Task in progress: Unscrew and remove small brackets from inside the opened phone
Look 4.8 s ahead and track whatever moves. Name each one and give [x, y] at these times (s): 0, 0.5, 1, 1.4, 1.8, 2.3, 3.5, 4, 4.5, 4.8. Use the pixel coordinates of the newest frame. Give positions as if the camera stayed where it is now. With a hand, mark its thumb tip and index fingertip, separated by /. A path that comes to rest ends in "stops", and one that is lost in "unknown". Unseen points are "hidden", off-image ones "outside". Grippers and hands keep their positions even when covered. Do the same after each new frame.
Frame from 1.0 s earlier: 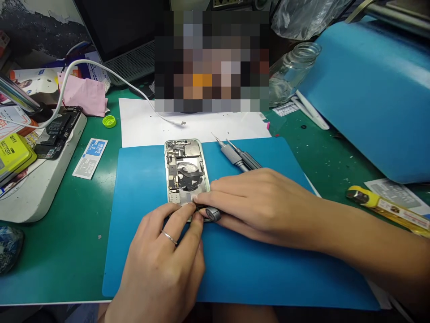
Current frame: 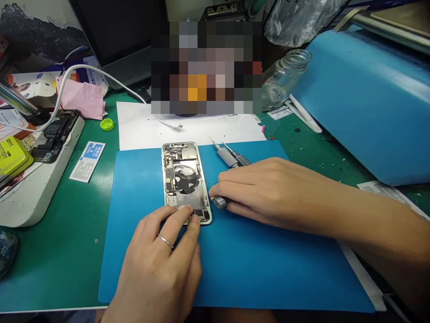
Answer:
gray tri-point screwdriver with Y-marked cap: [218, 202] [222, 196] [228, 186] [302, 120] [262, 142] [253, 151] [255, 137] [255, 137] [255, 137] hidden
silver Phillips screwdriver with ringed grip: [226, 157] [226, 157] [226, 157] [226, 157] [226, 157] [226, 157] hidden [232, 165] [233, 164] [253, 146]
left hand: [189, 234]/[202, 216] [191, 236]/[203, 217] [191, 236]/[203, 217] [193, 236]/[203, 216] [192, 237]/[205, 216] [191, 237]/[203, 218] [192, 237]/[203, 216] [196, 238]/[205, 215] stops
right hand: [222, 194]/[221, 201] [224, 189]/[221, 195] [227, 182]/[221, 187] [265, 124]/[252, 125] [255, 145]/[246, 149] [255, 146]/[247, 155] unknown

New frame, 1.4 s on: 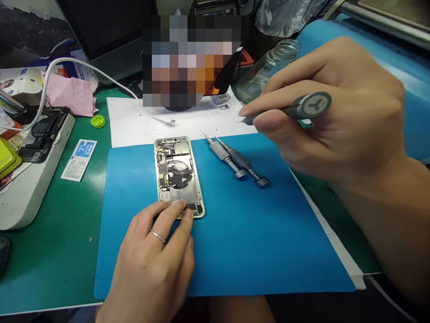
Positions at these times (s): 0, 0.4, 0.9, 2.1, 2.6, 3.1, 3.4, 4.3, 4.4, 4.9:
gray tri-point screwdriver with Y-marked cap: [286, 111] [251, 135] [243, 144] [244, 130] [244, 130] [244, 130] hidden hidden hidden hidden
silver Phillips screwdriver with ringed grip: [223, 155] [223, 155] [223, 155] hidden [222, 160] [222, 159] [238, 141] [238, 136] [238, 136] [239, 130]
right hand: [251, 116]/[240, 118] [245, 138]/[237, 143] [245, 139]/[238, 149] unknown

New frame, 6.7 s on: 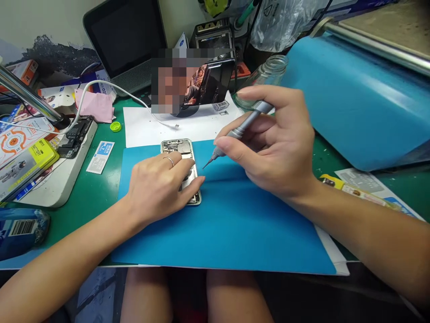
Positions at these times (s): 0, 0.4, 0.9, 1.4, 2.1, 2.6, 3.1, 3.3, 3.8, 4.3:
silver Phillips screwdriver with ringed grip: [239, 131] [238, 135] [239, 136] [236, 141] [233, 142] stops
left hand: [201, 175]/[188, 170] [205, 176]/[197, 171] [204, 174]/[192, 178] [206, 175]/[190, 180] [202, 173]/[193, 176] [201, 174]/[194, 178] stops
right hand: [209, 148]/[233, 103] [213, 149]/[238, 107] [212, 151]/[249, 103] [209, 156]/[243, 107] [211, 154]/[241, 110] [212, 152]/[237, 111] [209, 158]/[237, 113] [211, 155]/[236, 110] [211, 154]/[232, 113] [212, 153]/[233, 106]

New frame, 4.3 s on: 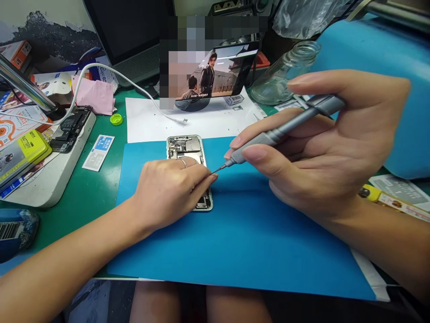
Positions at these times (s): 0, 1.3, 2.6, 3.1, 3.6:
left hand: [214, 175]/[204, 180] [215, 175]/[206, 177] [203, 260]/[215, 212] [207, 258]/[210, 208] [204, 254]/[209, 209]

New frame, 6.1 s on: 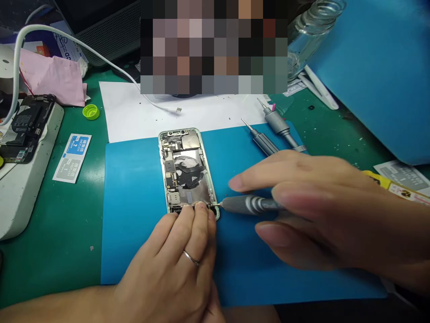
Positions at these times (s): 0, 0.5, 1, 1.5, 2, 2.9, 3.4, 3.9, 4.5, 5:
silver Phillips screwdriver with ringed grip: [259, 205] [252, 204] [248, 206] [245, 210] [246, 210] [248, 207] [250, 205] [309, 156] [268, 148] [287, 135]
left hand: [213, 276]/[215, 219] [206, 260]/[211, 219] [207, 260]/[212, 219] [208, 261]/[213, 217] [210, 263]/[214, 217] [208, 263]/[213, 222] [211, 260]/[213, 219] [210, 259]/[213, 217] [213, 256]/[217, 213] [203, 220]/[211, 192]

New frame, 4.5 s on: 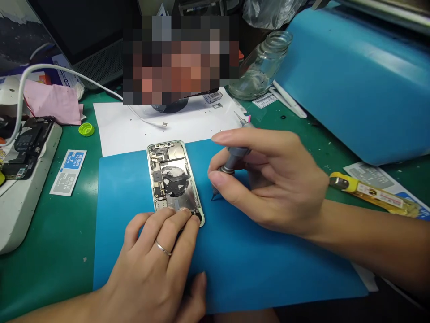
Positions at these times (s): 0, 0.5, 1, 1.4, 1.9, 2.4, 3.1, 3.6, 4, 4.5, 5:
silver Phillips screwdriver with ringed grip: [230, 163] [240, 154] [240, 142] [233, 146] [231, 149] [233, 150] [233, 150] [233, 150] [231, 151] [234, 153] [237, 149]
left hand: [199, 264]/[202, 221] [188, 228]/[195, 202] [200, 198]/[192, 183] [199, 195]/[196, 189] [197, 195]/[192, 196] [202, 196]/[192, 198] [200, 195]/[194, 194] [199, 196]/[194, 199] stops
right hand: [211, 174]/[210, 146] [218, 160]/[232, 119] [231, 138]/[253, 98] [221, 145]/[240, 105] [216, 151]/[238, 109] [218, 151]/[239, 108] [217, 151]/[236, 114] [212, 154]/[236, 112] [214, 154]/[235, 114] [213, 158]/[239, 118] [215, 155]/[243, 111]

